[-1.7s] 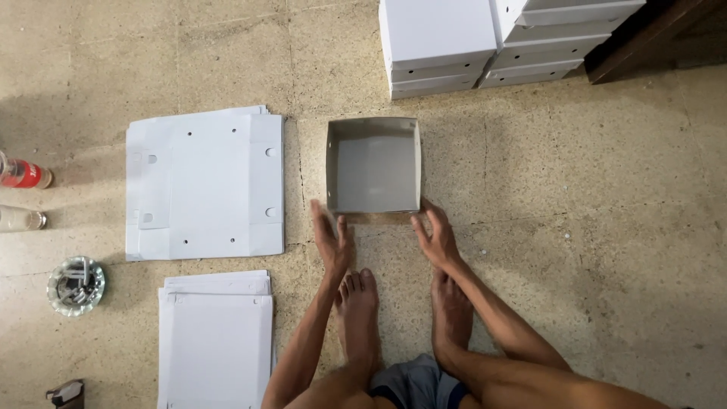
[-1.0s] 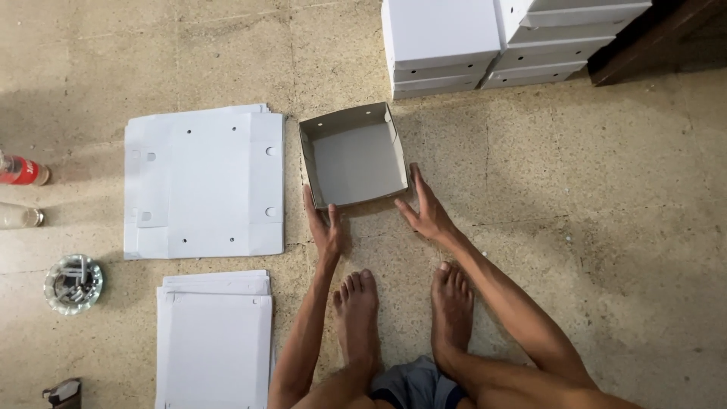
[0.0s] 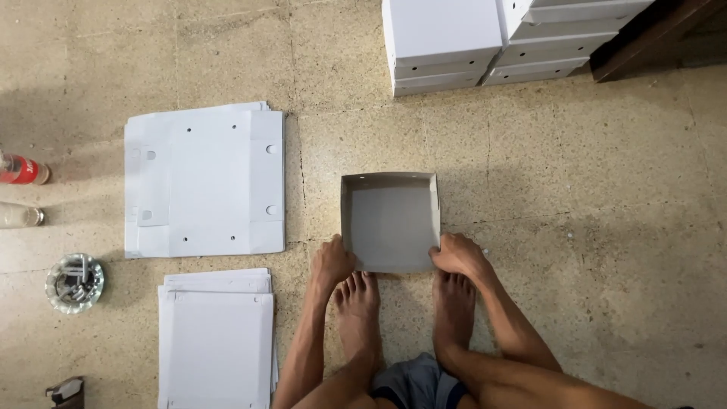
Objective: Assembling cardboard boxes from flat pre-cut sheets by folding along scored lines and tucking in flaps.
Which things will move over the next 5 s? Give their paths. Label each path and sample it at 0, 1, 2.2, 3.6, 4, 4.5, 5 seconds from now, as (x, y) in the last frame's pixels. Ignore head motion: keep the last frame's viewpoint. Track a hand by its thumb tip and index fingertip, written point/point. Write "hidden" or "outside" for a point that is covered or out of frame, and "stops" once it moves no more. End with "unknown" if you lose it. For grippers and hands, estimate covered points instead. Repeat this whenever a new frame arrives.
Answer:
open gray-lined cardboard box: (391, 223) (390, 222) (401, 223) (404, 224) (404, 224) (405, 225) (400, 195)
left hand: (348, 254)/(342, 253) (346, 258)/(343, 264) (356, 192)/(372, 177) (355, 192)/(373, 185) (355, 191)/(373, 186) (356, 192)/(372, 186) (352, 159)/(340, 144)
right hand: (433, 253)/(448, 252) (436, 255)/(447, 261) (441, 181)/(429, 174) (440, 186)/(428, 177) (440, 185)/(429, 176) (442, 186)/(429, 177) (444, 170)/(443, 154)

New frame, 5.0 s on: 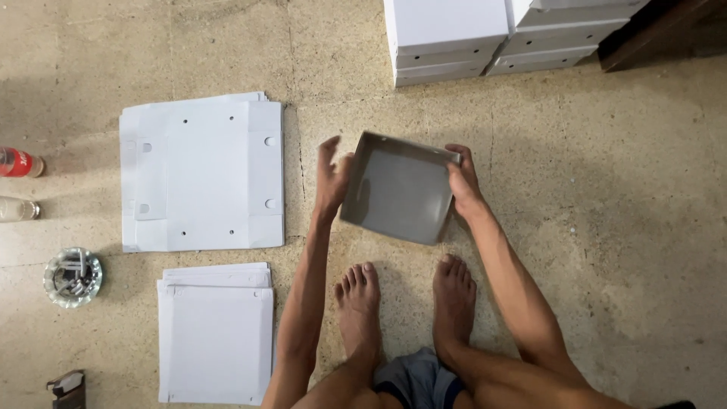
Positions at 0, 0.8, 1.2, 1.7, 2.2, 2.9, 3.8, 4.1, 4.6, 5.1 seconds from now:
open gray-lined cardboard box: (400, 189) (352, 148) (355, 142) stops
square cardboard lid sheet: (215, 344) (215, 344) (215, 344) (215, 344) (215, 344) (215, 344) (215, 344) (214, 355) (215, 351) (184, 373)
left hand: (351, 152)/(339, 137) (326, 184)/(307, 168) (307, 180)/(289, 173) (240, 304)/(234, 293) (234, 364)/(191, 362) (223, 374)/(182, 370) (218, 377)/(179, 373) (216, 376)/(178, 373) (258, 360)/(214, 347) (151, 400)/(145, 388)
right hand: (445, 164)/(444, 148) (368, 197)/(397, 166) (375, 193)/(401, 157) (373, 228)/(381, 196) (258, 319)/(249, 302) (243, 338)/(244, 315) (245, 342)/(243, 322) (241, 336)/(245, 324) (234, 331)/(235, 327) (257, 353)/(250, 344)

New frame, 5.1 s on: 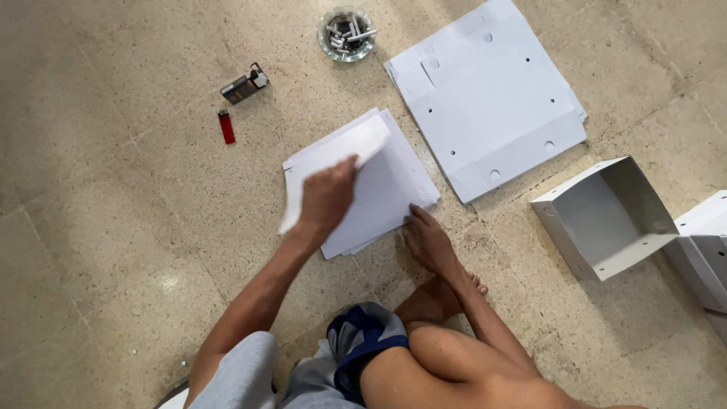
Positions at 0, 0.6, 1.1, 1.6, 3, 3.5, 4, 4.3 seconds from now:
open gray-lined cardboard box: (604, 218) (604, 218) (604, 218) (621, 223) (678, 215) stops
square cardboard lid sheet: (335, 170) (421, 179) (570, 315) (594, 352) (543, 313) (540, 341) (541, 350) (542, 358)
left hand: (355, 171)/(358, 160) (371, 151)/(375, 154) (556, 225)/(548, 203) (605, 253)/(600, 252) (583, 246)/(588, 247) (608, 288)/(600, 285) (609, 294)/(606, 299) (610, 300)/(600, 302)
right hand: (406, 232)/(405, 221) (551, 229)/(520, 198) (657, 359)/(658, 344) outside/(680, 404) (657, 360)/(652, 352) (634, 315)/(643, 310) (613, 301)/(606, 301) (683, 370)/(692, 365)

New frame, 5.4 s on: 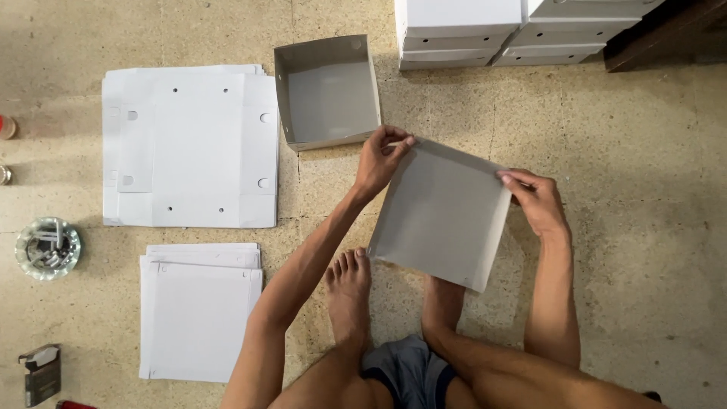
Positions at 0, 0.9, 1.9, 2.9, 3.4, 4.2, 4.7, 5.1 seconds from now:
open gray-lined cardboard box: (328, 92) (333, 63) (343, 76) stops
square cardboard lid sheet: (441, 212) (407, 188) (375, 182) (370, 179) (369, 180) (365, 181) (359, 183) (359, 183)
left hand: (412, 140)/(407, 134) (342, 118)/(340, 97) (415, 237)/(411, 229) (409, 226)/(412, 222) (408, 227)/(411, 224) (406, 227)/(408, 226) (401, 226)/(399, 228) (404, 228)/(400, 228)
right hand: (499, 177)/(496, 172) (457, 214)/(463, 211) (422, 224)/(418, 225) (419, 221)/(416, 224) (416, 220)/(415, 223) (410, 220)/(409, 226) stops

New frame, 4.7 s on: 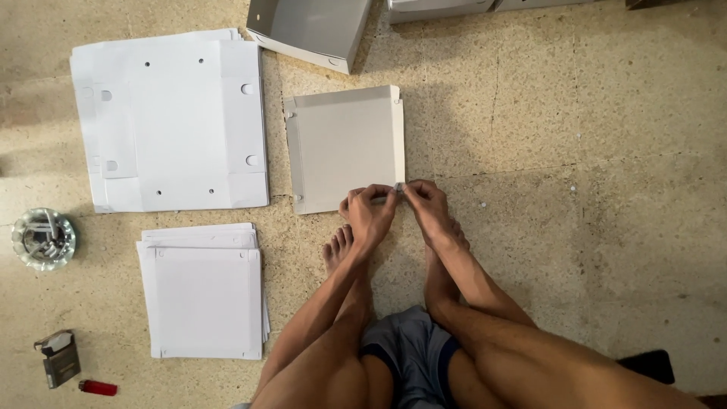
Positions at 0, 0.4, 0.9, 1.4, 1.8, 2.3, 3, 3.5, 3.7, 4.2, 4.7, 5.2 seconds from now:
square cardboard lid sheet: (345, 149) (345, 149) (346, 150) (344, 151) (343, 152) (342, 152) (353, 167) (353, 168) (355, 166) (354, 166) (351, 164) (344, 166)
left hand: (394, 192)/(393, 195) (398, 194)/(394, 195) (397, 194)/(397, 194) (393, 197)/(395, 193) (391, 197)/(392, 195) (390, 202)/(391, 195) (395, 142)/(393, 133) (403, 121)/(402, 119) (404, 124)/(401, 117) (403, 129)/(405, 125) (400, 133)/(403, 127) (395, 134)/(395, 131)
right hand: (403, 184)/(402, 193) (401, 183)/(404, 195) (399, 186)/(399, 195) (399, 190)/(398, 198) (395, 193)/(395, 197) (398, 197)/(398, 200) (403, 212)/(412, 222) (403, 213)/(412, 224) (406, 211)/(413, 225) (410, 133)/(410, 138) (411, 128)/(408, 132) (406, 129)/(401, 134)

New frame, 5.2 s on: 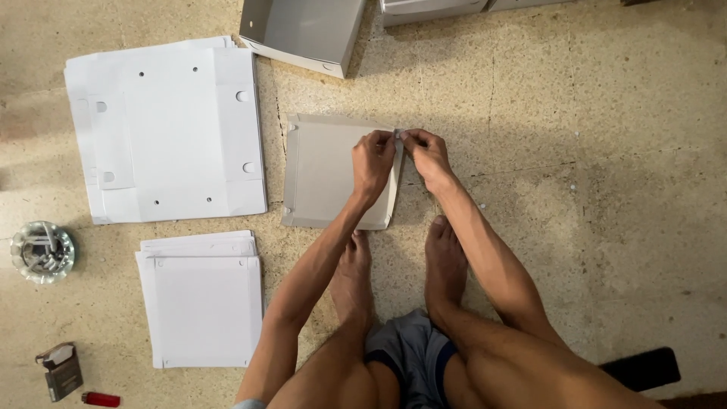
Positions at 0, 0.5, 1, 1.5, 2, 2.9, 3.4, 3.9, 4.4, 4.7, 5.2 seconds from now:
square cardboard lid sheet: (342, 174) (339, 174) (338, 173) (338, 172) (350, 158) (391, 134) (389, 136) (388, 145) stops
left hand: (392, 140)/(393, 137) (392, 145)/(395, 142) (393, 145)/(395, 143) (395, 146)/(398, 140) (421, 154)/(418, 144) (423, 192)/(425, 181) (350, 189)/(349, 190) (357, 207)/(354, 206) stops
right hand: (403, 135)/(399, 139) (397, 137)/(394, 142) (399, 138)/(394, 143) (405, 137)/(395, 146) (428, 145)/(418, 165) (435, 192)/(434, 185) (433, 192)/(432, 189) (436, 197)/(433, 195) stops

